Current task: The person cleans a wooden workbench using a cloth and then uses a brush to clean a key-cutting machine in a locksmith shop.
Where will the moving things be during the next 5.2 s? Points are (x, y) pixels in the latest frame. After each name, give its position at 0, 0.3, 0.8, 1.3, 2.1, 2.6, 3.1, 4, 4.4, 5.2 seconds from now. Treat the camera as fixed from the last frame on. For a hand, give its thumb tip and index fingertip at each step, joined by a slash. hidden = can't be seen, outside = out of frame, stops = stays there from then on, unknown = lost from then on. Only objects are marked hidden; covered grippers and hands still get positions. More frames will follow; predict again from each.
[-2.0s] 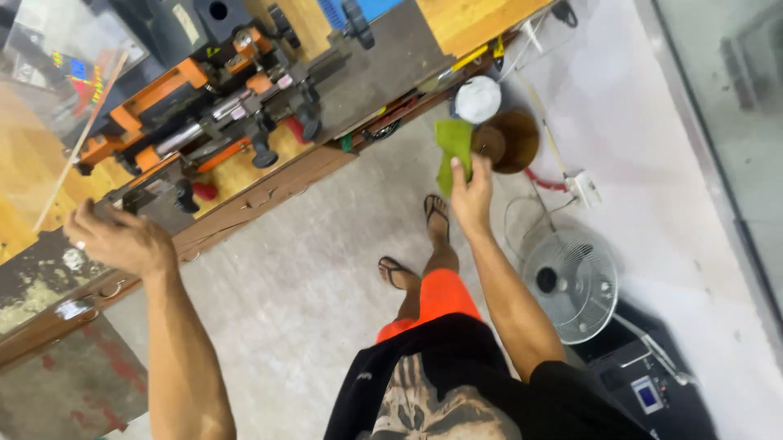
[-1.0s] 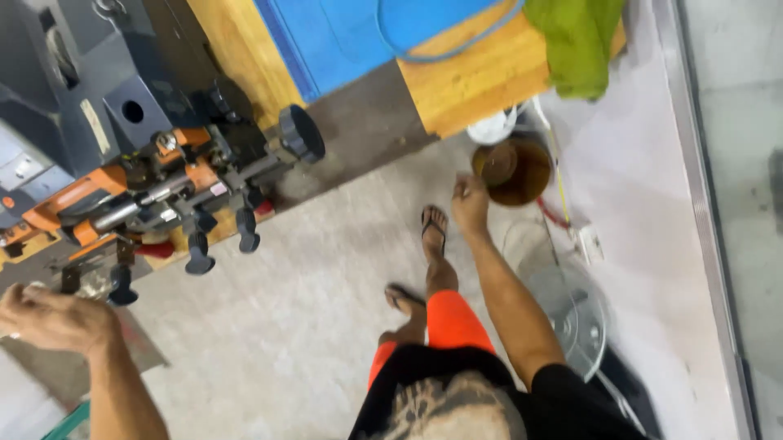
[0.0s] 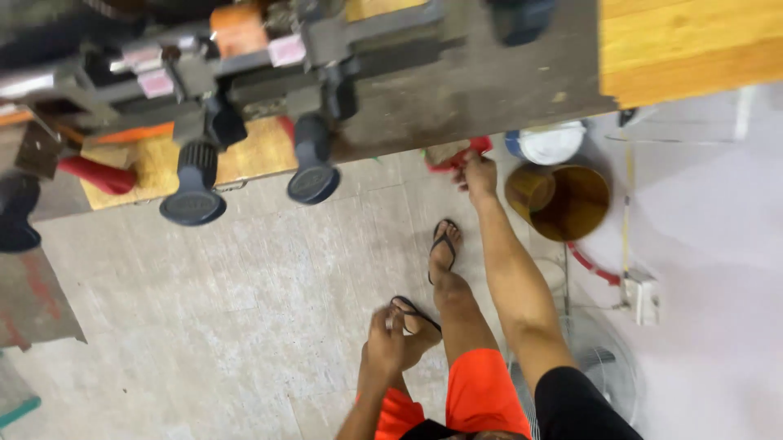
small red plastic bin: (456, 154) (473, 226) (479, 221) (451, 235) (420, 232) (404, 207) (406, 220) (402, 208) (406, 203) (411, 204)
yellow-handled paintbrush: hidden hidden hidden (624, 124) (701, 308) (585, 59) outside (438, 84) (430, 56) (496, 69)
left hand: (398, 313)/(393, 309) (459, 225)/(458, 184) (448, 219)/(442, 216) (433, 264)/(414, 265) (411, 266)/(399, 258) (401, 241)/(394, 238) (400, 259)/(398, 258) (396, 240)/(402, 247) (399, 235)/(407, 242) (404, 250)/(411, 258)
right hand: (467, 155)/(460, 162) (483, 217)/(496, 226) (580, 97)/(583, 94) (607, 123)/(620, 119) (765, 292)/(773, 303) (584, 171)/(592, 133) outside (485, 149)/(466, 120) (448, 114)/(430, 81) (523, 147)/(511, 101)

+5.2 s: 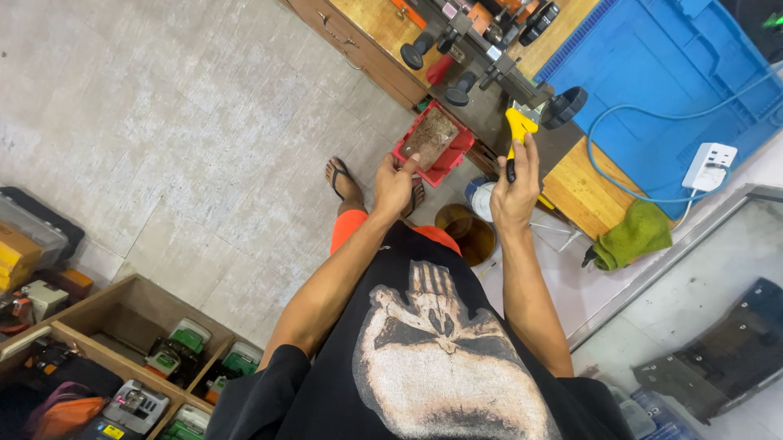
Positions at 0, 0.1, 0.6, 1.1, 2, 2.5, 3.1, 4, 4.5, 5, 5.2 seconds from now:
small red plastic bin: (433, 142) (433, 142) (436, 139) (432, 134) (430, 136) (407, 125) (394, 116) (361, 83) (337, 63) (295, 47) (247, 2)
yellow-handled paintbrush: (520, 123) (523, 124) (489, 118) (486, 101) (490, 104) (440, 128) (426, 116) (384, 48) (334, 41) (430, 57) outside
left hand: (411, 157)/(406, 165) (414, 156)/(407, 164) (413, 153)/(408, 163) (409, 147)/(406, 160) (406, 148)/(400, 165) (391, 137)/(392, 146) (374, 125)/(377, 132) (336, 90)/(341, 100) (314, 72)/(320, 82) (266, 62)/(271, 68) (215, 29)/(220, 22)
right hand: (502, 156)/(514, 137) (506, 155)/(519, 137) (471, 149)/(482, 135) (471, 130)/(482, 113) (482, 131)/(491, 118) (448, 163)/(433, 145) (422, 149)/(426, 129) (368, 80)/(375, 64) (327, 77)/(334, 56) (450, 94)/(461, 92) (542, 39)/(559, 44)

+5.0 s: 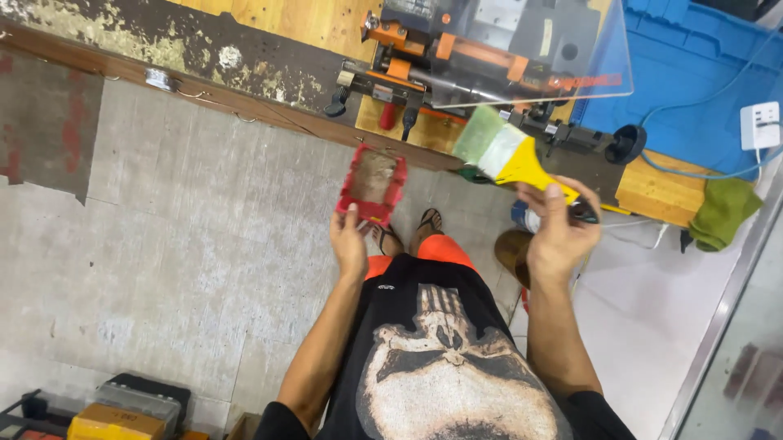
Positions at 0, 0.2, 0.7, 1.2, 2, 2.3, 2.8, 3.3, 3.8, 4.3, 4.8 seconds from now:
small red plastic bin: (373, 183) (335, 170) (245, 93) (243, 49) outside stops
yellow-handled paintbrush: (521, 164) (615, 99) outside (625, 42) outside outside outside outside outside outside outside
left hand: (354, 204)/(356, 205) (315, 199)/(313, 191) (232, 122)/(230, 118) (221, 70)/(229, 76) (453, 97)/(462, 117) (398, 122)/(438, 130) (412, 85)/(394, 71) (401, 73)/(374, 81) (409, 76)/(388, 70) (408, 75)/(391, 62) (406, 74)/(395, 58)
right hand: (554, 185)/(560, 179) (635, 132)/(648, 129) outside (645, 71)/(665, 68) outside outside outside outside outside outside unknown

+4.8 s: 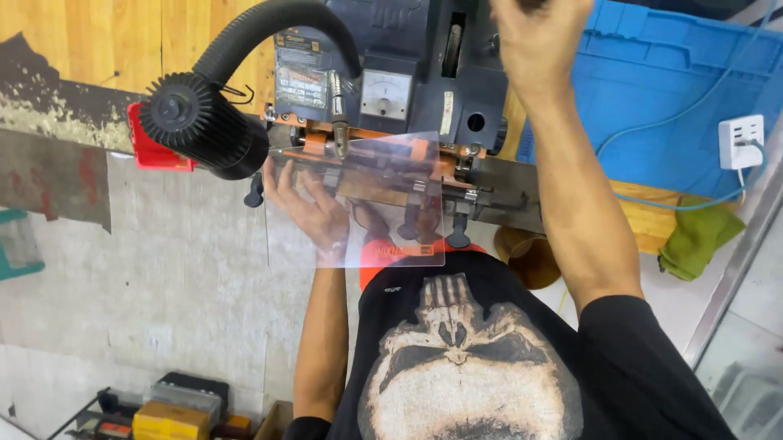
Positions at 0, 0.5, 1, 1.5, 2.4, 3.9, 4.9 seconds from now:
yellow-handled paintbrush: (479, 56) (499, 89) (524, 55) (542, 58) (446, 156) (506, 189) (483, 195)

